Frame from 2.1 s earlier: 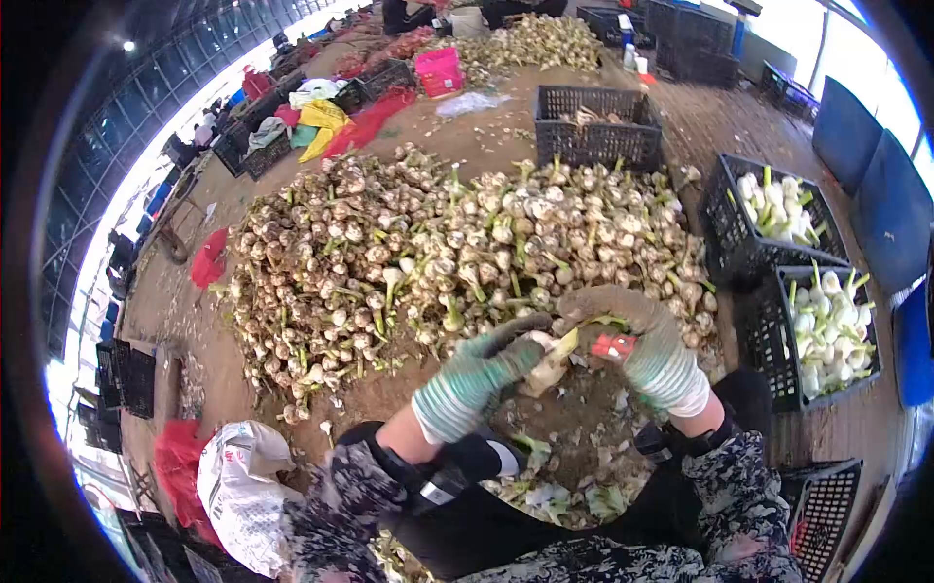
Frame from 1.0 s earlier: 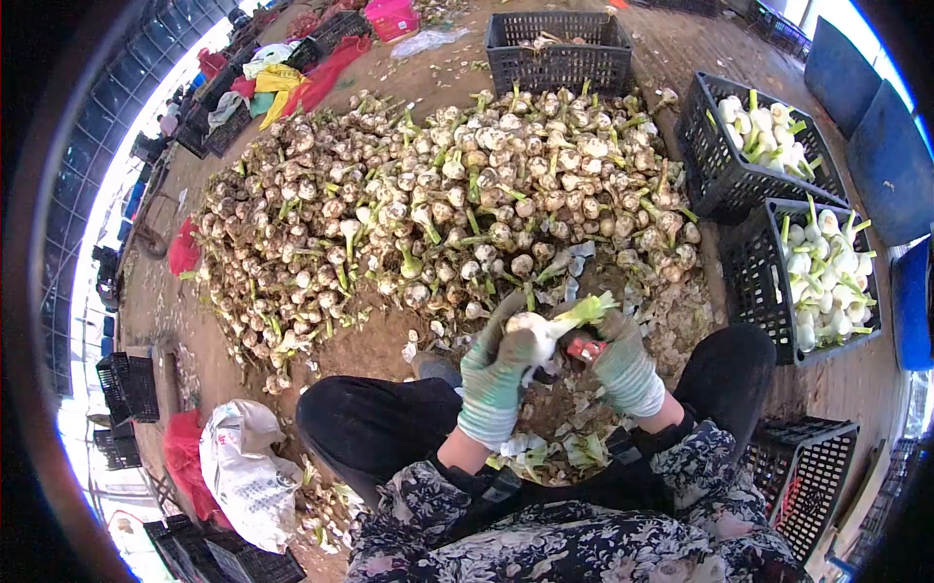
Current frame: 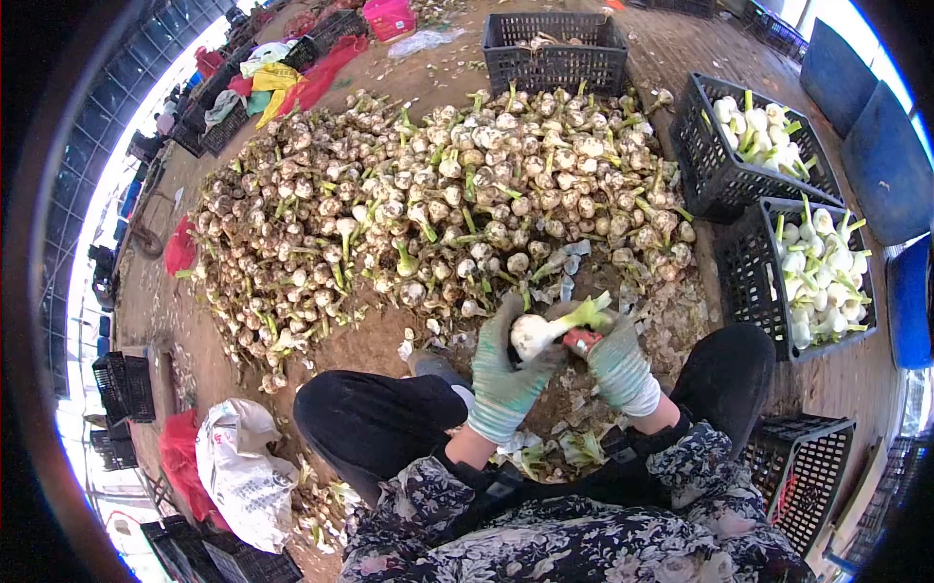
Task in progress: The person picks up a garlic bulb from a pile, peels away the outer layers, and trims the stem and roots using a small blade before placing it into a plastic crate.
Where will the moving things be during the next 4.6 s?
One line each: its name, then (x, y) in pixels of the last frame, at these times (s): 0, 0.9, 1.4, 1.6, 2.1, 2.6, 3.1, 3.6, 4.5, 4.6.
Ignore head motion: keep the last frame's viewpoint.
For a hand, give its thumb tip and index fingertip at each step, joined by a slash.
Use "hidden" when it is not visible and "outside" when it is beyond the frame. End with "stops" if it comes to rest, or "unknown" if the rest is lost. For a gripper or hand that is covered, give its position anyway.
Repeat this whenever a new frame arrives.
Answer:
small red-handled knife: (581, 341) (605, 335) (612, 335) (584, 357) (606, 334) (601, 357) (594, 340) (593, 315) (535, 377) (582, 334)
garlic bulb with pale stem: (533, 335) (544, 346) (535, 346) (541, 347) (536, 347) (546, 345) (514, 349) (493, 348) stops
left hand: (548, 341)/(515, 301) (538, 357)/(540, 315) (535, 367)/(520, 299) (546, 372)/(548, 322) (538, 363)/(520, 310) (534, 360)/(519, 311) (487, 327)/(507, 300) (469, 329)/(481, 300) (476, 334)/(485, 317) (471, 334)/(482, 314)
right hand: (565, 337)/(565, 316) (593, 330)/(586, 325) (596, 338)/(591, 303) (559, 346)/(557, 308) (581, 328)/(582, 314) (583, 354)/(583, 302) (574, 340)/(567, 328) (588, 313)/(585, 298) (531, 361)/(529, 342) (561, 331)/(560, 322)

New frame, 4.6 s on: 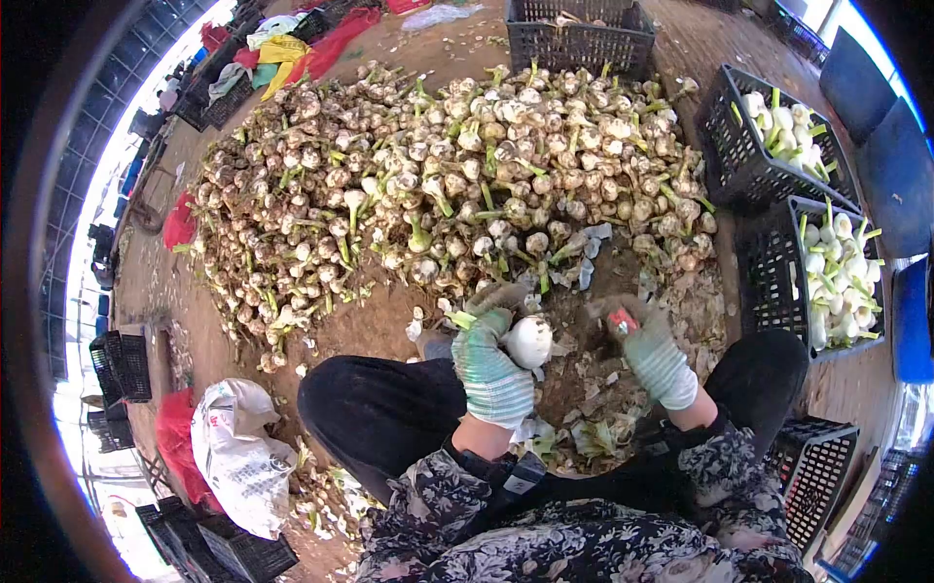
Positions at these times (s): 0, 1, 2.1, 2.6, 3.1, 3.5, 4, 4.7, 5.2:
small red-handled knife: (622, 322) (576, 300) (597, 321) (603, 322) (637, 331) (627, 377) (601, 391) (619, 391) (609, 280)
garlic bulb with pale stem: (528, 341) (555, 353) (553, 377) (558, 378) (566, 357) (564, 360) (556, 362) (578, 335) (875, 289)
left hand: (505, 318)/(518, 296) (542, 331)/(552, 309) (575, 350)/(574, 342) (586, 348)/(573, 336) (545, 313)/(560, 318) (544, 313)/(566, 331) (539, 307)/(558, 322) (536, 300)/(564, 288) (387, 294)/(400, 266)
right hand: (601, 318)/(599, 308) (564, 300)/(552, 300) (579, 311)/(569, 313) (582, 318)/(575, 301) (610, 333)/(591, 327) (607, 377)/(595, 339) (586, 393)/(581, 362) (614, 366)/(618, 309) (881, 284)/(877, 275)

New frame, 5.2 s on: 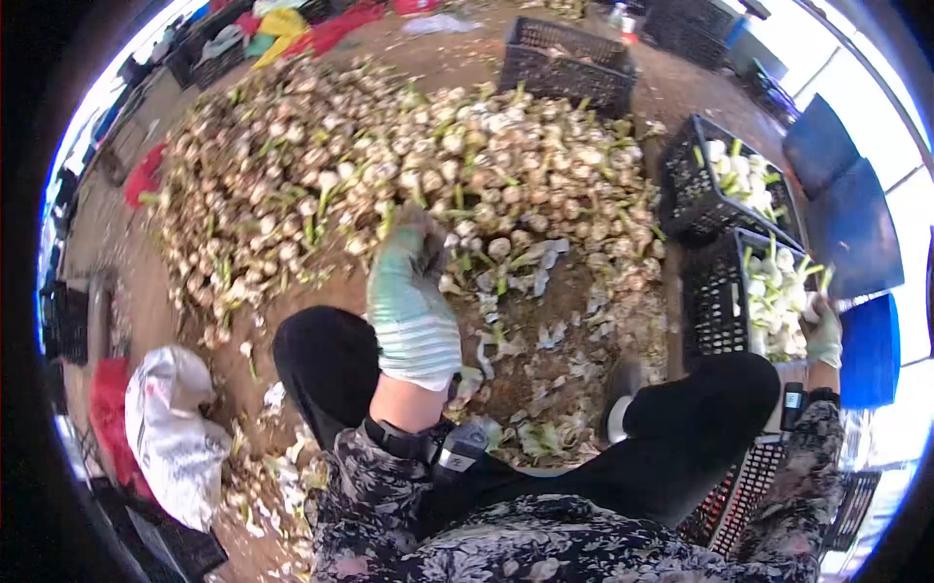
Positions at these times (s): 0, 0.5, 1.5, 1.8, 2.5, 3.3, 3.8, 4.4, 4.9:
small red-handled knife: (581, 269) (568, 222) (497, 241) (489, 228) (495, 219) (499, 220) (501, 220) (505, 221) (502, 291)
small garlic bulb with thin stem: hidden hidden (459, 222) (462, 221) (471, 203) (469, 206) (470, 219) (470, 214) (443, 215)
left hand: (407, 234)/(419, 214) (314, 236)/(325, 233) (462, 225)/(455, 202) (467, 231)/(457, 203) (476, 206)/(470, 189) (476, 208)/(480, 197) (475, 226)/(475, 201) (472, 218)/(471, 198) (430, 194)/(448, 186)
right hand: (820, 299)/(816, 293) (571, 236)/(561, 218) (482, 235)/(483, 229) (476, 216)/(480, 221) (487, 219)/(491, 194) (498, 298)/(498, 286) (486, 216)/(487, 217) (490, 220)/(494, 216) (498, 284)/(505, 284)

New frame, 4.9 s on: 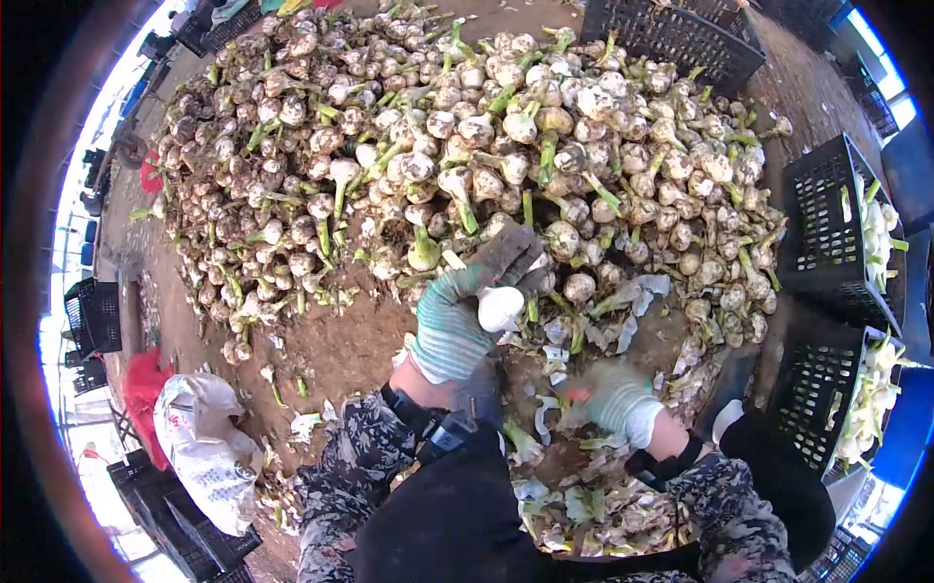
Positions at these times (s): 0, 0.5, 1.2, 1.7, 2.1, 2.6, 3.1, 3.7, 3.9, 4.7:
small red-handled knife: (578, 394) (582, 314) (569, 382) (628, 360) (667, 343) (533, 341) (579, 306) (590, 287) (587, 297) (604, 319)
small garlic bulb with thin stem: (499, 308) (522, 298) (517, 292) (802, 316) hidden hidden hidden hidden hidden hidden
garlic bulb with thick green stem: (423, 254) (423, 254) (423, 254) (423, 254) (423, 254) (529, 305) (528, 268) (541, 278) (533, 276) (538, 286)
left hand: (477, 273)/(511, 239) (493, 265)/(520, 220) (491, 252)/(536, 218) (511, 276)/(517, 244) (382, 275)/(355, 262) (526, 271)/(516, 264) (504, 266)/(527, 254) (548, 308)/(521, 237) (541, 303)/(514, 237) (542, 298)/(543, 255)
right hand: (575, 387)/(584, 376) (569, 320)/(575, 306) (551, 379)/(544, 359) (758, 339)/(770, 330) (658, 335)/(659, 316) (516, 325)/(535, 256) (560, 293)/(561, 256) (579, 265)/(579, 250) (576, 275)/(585, 249) (582, 305)/(582, 274)

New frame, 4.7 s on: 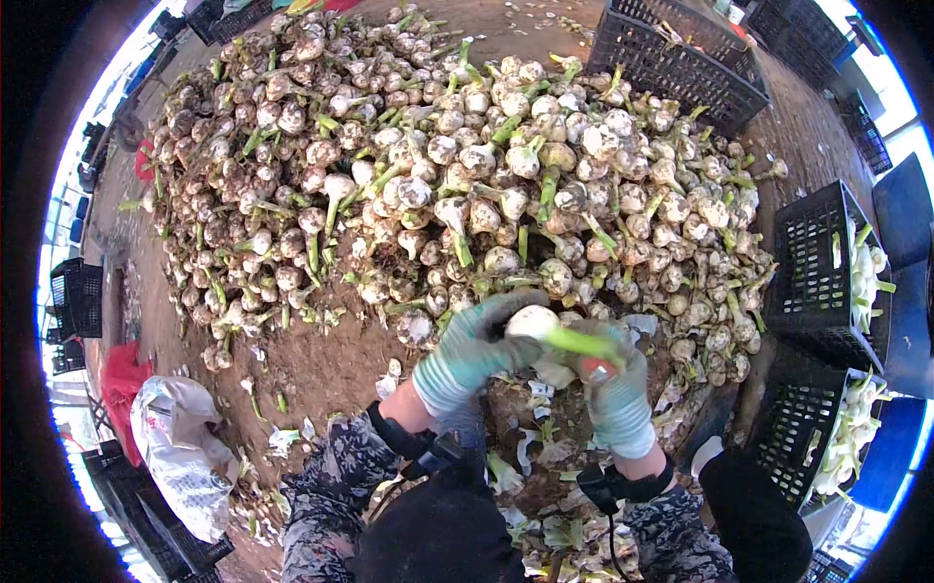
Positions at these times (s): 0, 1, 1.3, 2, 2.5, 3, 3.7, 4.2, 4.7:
small red-handled knife: (598, 369) (609, 375) (617, 381) (628, 379) (643, 340) (624, 347) (598, 356) (588, 372) (590, 366)
garlic bulb with thick green stem: (533, 328) (543, 362) (535, 355) (553, 377) (560, 352) (520, 358) (518, 351) (508, 346) (497, 343)
left hand: (542, 349)/(542, 302) (562, 408)/(571, 359) (558, 385)/(553, 339) (561, 421)/(577, 377) (576, 384)/(577, 322) (526, 325)/(558, 325) (527, 303)/(531, 278) (499, 305)/(526, 281) (493, 292)/(511, 279)
right hand: (578, 354)/(579, 324) (583, 375)/(585, 325) (602, 376)/(607, 335) (598, 372)/(588, 351) (644, 329)/(623, 311) (683, 313)/(658, 293) (573, 334)/(562, 321) (572, 360)/(565, 338) (593, 334)/(575, 322)

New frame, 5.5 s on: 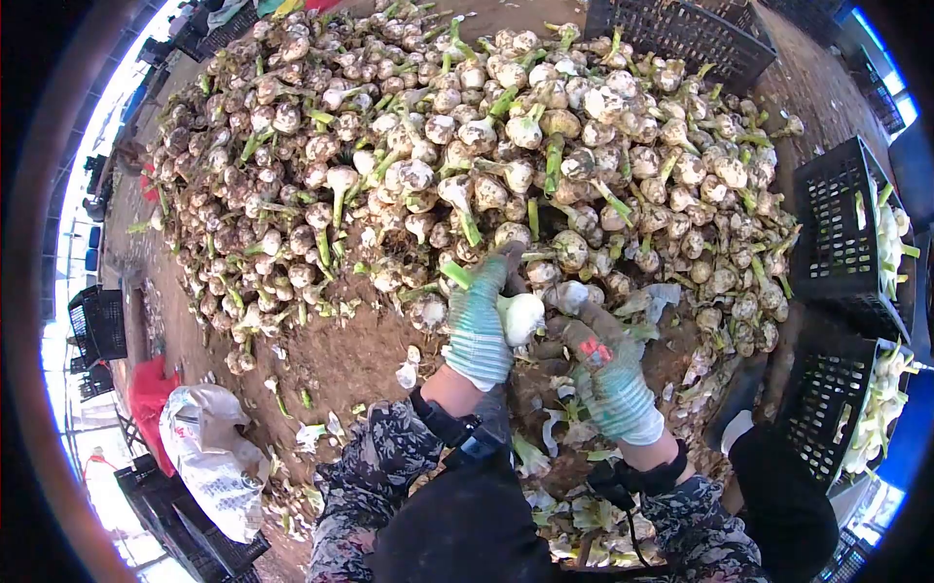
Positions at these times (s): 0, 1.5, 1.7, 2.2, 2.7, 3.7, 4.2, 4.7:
small red-handled knife: (591, 350) (564, 409) (610, 361) (708, 358) (787, 350) outside outside outside
garlic bulb with thick green stem: (521, 318) (512, 334) (583, 329) hidden hidden hidden hidden hidden
left hand: (501, 259)/(520, 250) (517, 279)/(537, 267) (589, 301)/(604, 280) (375, 345)/(369, 336) (385, 243)/(395, 251) unknown
right hand: (567, 330)/(563, 303) (535, 392)/(568, 335) (594, 358)/(600, 329) (897, 344)/(906, 337) (785, 349)/(784, 324) unknown

